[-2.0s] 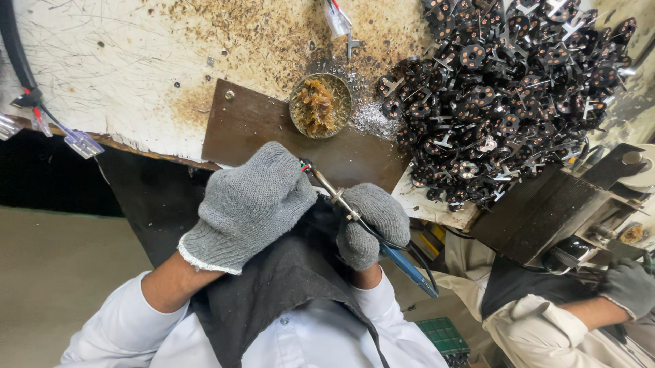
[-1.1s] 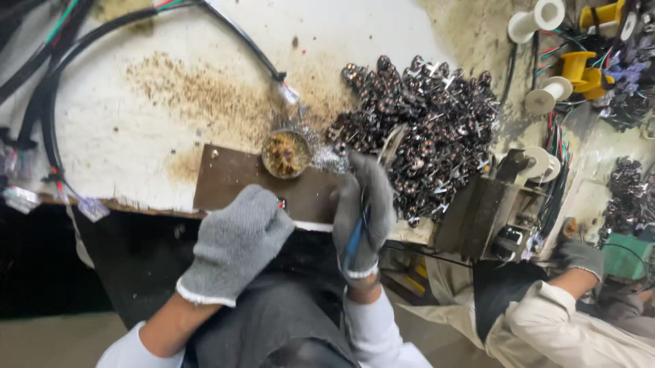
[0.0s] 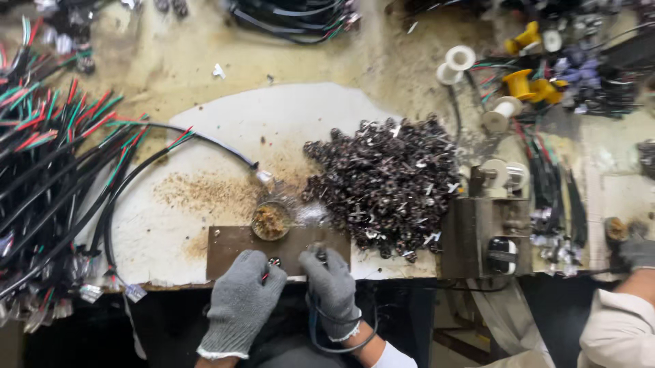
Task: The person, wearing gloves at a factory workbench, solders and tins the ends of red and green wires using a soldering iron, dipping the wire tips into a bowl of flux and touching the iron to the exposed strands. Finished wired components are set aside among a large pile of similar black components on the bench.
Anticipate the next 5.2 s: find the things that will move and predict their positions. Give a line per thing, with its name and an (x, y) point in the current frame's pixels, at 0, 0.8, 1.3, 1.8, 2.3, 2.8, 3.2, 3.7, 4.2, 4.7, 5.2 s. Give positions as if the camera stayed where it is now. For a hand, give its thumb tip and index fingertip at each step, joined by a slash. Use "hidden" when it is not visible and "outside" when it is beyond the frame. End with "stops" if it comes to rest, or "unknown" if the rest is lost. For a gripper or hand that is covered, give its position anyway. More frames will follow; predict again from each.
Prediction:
soldering iron with blue handle: (315, 296) (303, 274) (293, 263) (354, 253) (340, 271) (394, 270) (343, 293) stops
black cable with colored wires and clear plug: (198, 136) (198, 136) (198, 136) (188, 130) (223, 171) (277, 326) (290, 306) (291, 316) (283, 317) (295, 328) (293, 313)
small round black switch component: (320, 255) hidden hidden (286, 256) stops
left hand: (275, 269)/(262, 275) outside (227, 123)/(221, 110) (219, 135)/(189, 137) (225, 214)/(216, 192) (282, 328)/(284, 320) (288, 313)/(287, 308) (288, 310)/(290, 310) (282, 309)/(283, 311) (299, 321)/(296, 325) (292, 309)/(287, 305)
right hand: (312, 274)/(306, 257) (293, 270)/(286, 258) (289, 267)/(288, 248) (340, 259)/(354, 223) (326, 264)/(333, 243) (351, 291)/(361, 265) (313, 306)/(334, 271) (311, 312)/(333, 267) (314, 317)/(338, 269) (314, 317)/(332, 274) (314, 296)/(337, 261)

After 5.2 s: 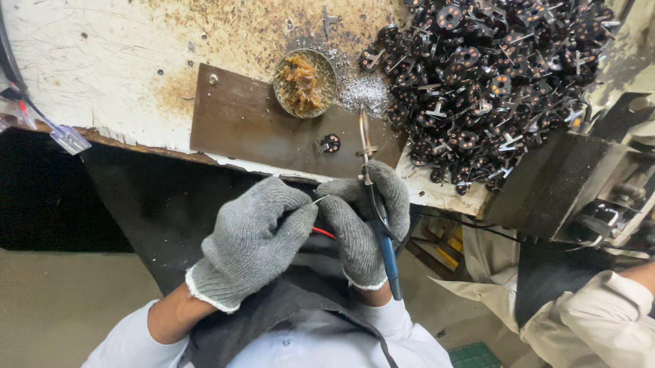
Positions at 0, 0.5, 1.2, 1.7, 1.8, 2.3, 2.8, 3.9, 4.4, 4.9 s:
soldering iron with blue handle: (377, 206) (388, 182) (376, 199) (386, 230) (380, 232) (380, 231) (380, 229) (393, 229) (394, 234) (395, 227)
black cable with colored wires and clear plug: (305, 217) (267, 140) (273, 178) (299, 170) (300, 168) (293, 185) (293, 179) (300, 179) stops
left hand: (304, 212)/(300, 206) (287, 127)/(269, 132) (291, 169)/(282, 161) (301, 171)/(293, 158) (302, 169)/(294, 156) (310, 184)/(291, 174) stops
right hand: (332, 200)/(379, 166) (350, 173)/(397, 157) (353, 195)/(364, 171) (356, 223)/(365, 206) (350, 219)/(359, 201) (338, 226)/(348, 204) (338, 228)/(349, 204) (359, 215)/(365, 200) stops

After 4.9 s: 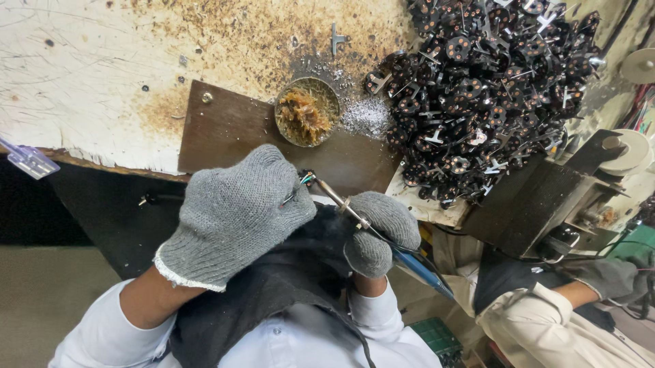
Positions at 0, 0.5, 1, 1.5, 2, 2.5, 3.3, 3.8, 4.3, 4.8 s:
soldering iron with blue handle: (379, 236) (373, 246) (360, 250) (363, 244) (364, 245) (375, 236) (405, 215) (337, 224) (428, 258) (397, 239)
black cable with colored wires and clear plug: (292, 193) (297, 187) (293, 193) (295, 189) (293, 192) (288, 194) (289, 195) (287, 191) (280, 197) (299, 236)
small round black switch component: (307, 177) (307, 177) (307, 177) (307, 177) (307, 177) (307, 177) (309, 179) (307, 180) (305, 180) (309, 220)
left hand: (306, 199)/(283, 196) (306, 197)/(284, 199) (305, 203)/(281, 200) (304, 198)/(291, 188) (304, 198)/(291, 189) (307, 195)/(290, 189) (306, 188)/(288, 187) (298, 191)/(285, 187) (297, 199)/(282, 186) (307, 248)/(305, 230)
right hand: (347, 228)/(351, 210) (346, 225)/(352, 215) (336, 235)/(342, 220) (333, 241)/(337, 224) (334, 242)/(336, 223) (342, 231)/(340, 211) (429, 198)/(450, 169) (344, 196)/(344, 173) (391, 247)/(385, 204) (348, 235)/(395, 216)

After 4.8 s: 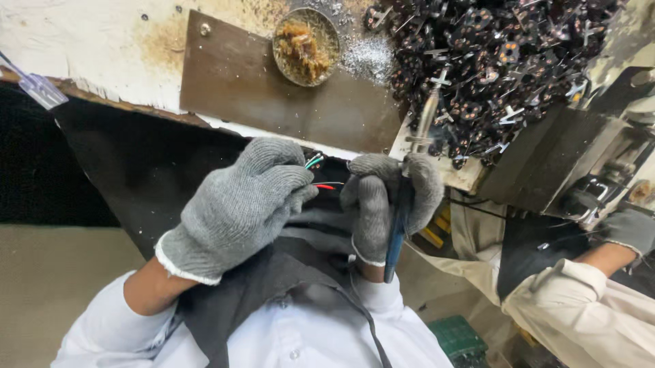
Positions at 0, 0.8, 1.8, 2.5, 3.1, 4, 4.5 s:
soldering iron with blue handle: (407, 186) (387, 181) (379, 184) (329, 162) (332, 170) (323, 171) (433, 214)
black cable with colored wires and clear plug: (305, 178) (311, 182) (306, 179) (274, 118) (274, 141) (271, 136) (276, 135)
small round black switch component: (314, 160) (322, 166) (313, 162) (311, 151) (310, 144) (303, 123) (304, 122)
left hand: (313, 192)/(311, 170) (315, 195)/(310, 175) (310, 185)/(304, 170) (296, 101)/(285, 101) (300, 124)/(286, 120) (291, 128)/(282, 120) (293, 128)/(286, 119)
right hand: (357, 186)/(405, 161) (341, 197)/(391, 150) (331, 190)/(345, 169) (294, 149)/(308, 135) (294, 158)/(311, 139) (307, 146)/(336, 126) (382, 192)/(387, 185)

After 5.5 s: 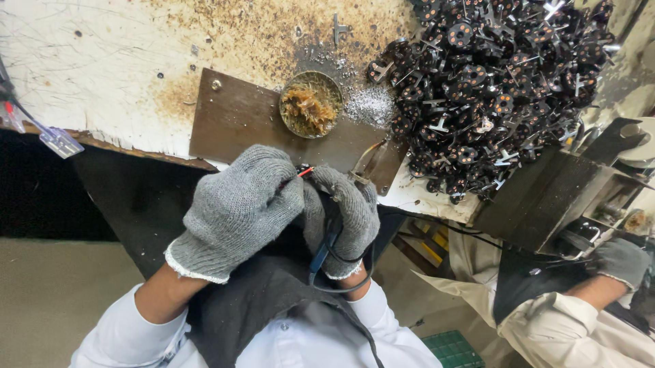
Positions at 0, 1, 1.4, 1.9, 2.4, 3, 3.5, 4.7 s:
soldering iron with blue handle: (340, 213) (337, 212) (337, 211) (389, 231) (361, 241) (361, 232) (399, 205) (366, 235)
black cable with colored wires and clear plug: (287, 183) (295, 176) (284, 183) (293, 174) (297, 173) (296, 169) (290, 178) (293, 174)
right hand: (307, 188)/(320, 176) (315, 179)/(319, 168) (316, 177)/(318, 170) (346, 204)/(345, 203) (332, 222)/(339, 208) (328, 204)/(332, 202) (358, 204)/(355, 195) (337, 217)/(341, 201)

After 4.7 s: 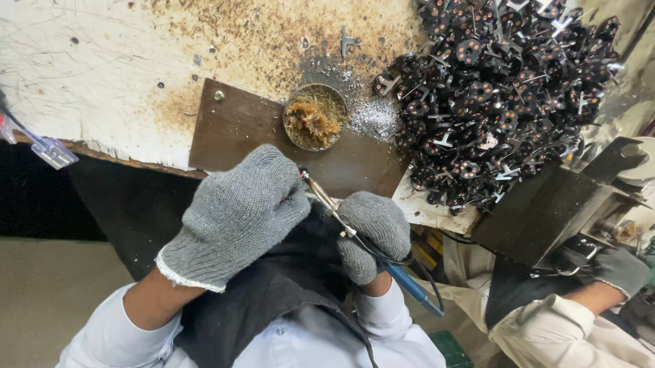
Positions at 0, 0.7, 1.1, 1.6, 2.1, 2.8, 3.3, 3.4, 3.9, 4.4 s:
soldering iron with blue handle: (365, 245) (370, 241) (372, 241) (374, 241) (374, 240) (371, 238) (372, 235) (376, 231) (368, 232) (366, 234)
right hand: (337, 227)/(341, 211) (333, 235)/(336, 218) (333, 230)/(336, 214) (337, 236)/(340, 218) (338, 240)/(342, 220) (338, 239)/(342, 220) (335, 228)/(335, 213) (340, 228)/(333, 212) (331, 215)/(331, 205) (331, 223)/(332, 210)

